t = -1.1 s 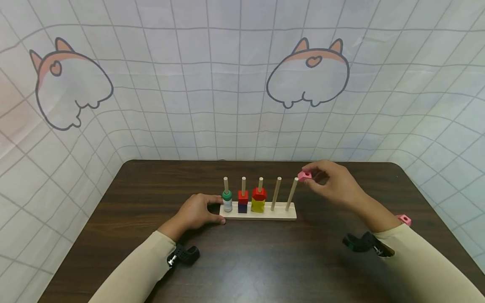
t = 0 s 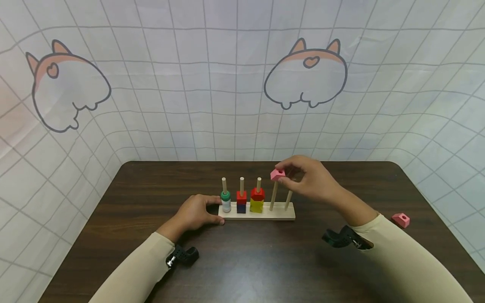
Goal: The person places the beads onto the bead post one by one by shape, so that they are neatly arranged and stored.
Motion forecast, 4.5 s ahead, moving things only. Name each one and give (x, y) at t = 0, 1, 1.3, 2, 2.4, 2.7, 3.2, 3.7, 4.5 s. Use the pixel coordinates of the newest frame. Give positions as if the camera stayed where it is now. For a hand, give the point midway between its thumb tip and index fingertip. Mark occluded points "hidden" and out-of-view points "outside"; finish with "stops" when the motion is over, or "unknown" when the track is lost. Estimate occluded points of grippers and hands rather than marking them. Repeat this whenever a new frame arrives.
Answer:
pink trapezoid bead: (277, 175) (274, 192) (272, 198) (271, 206) stops
pink trapezoid bead: (401, 220) (401, 220) (401, 220) (401, 220) (401, 220) (401, 220) (401, 220) (401, 220) (390, 215)
right hand: (276, 176) (275, 189) (274, 198) (272, 205) (280, 203) (304, 198) (354, 197) (379, 209) (384, 213)

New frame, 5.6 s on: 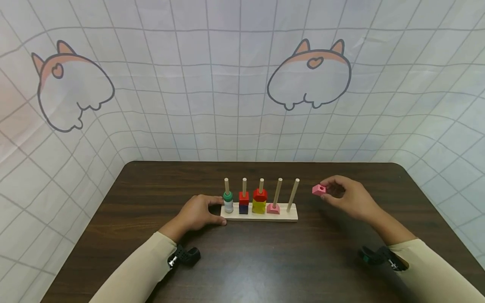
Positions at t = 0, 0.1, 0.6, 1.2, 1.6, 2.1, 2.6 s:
pink trapezoid bead: (319, 190) (318, 186) (311, 173) (293, 174) (283, 176) (278, 183) hidden
right hand: (319, 190) (317, 187) (311, 175) (294, 175) (284, 178) (280, 183) unknown

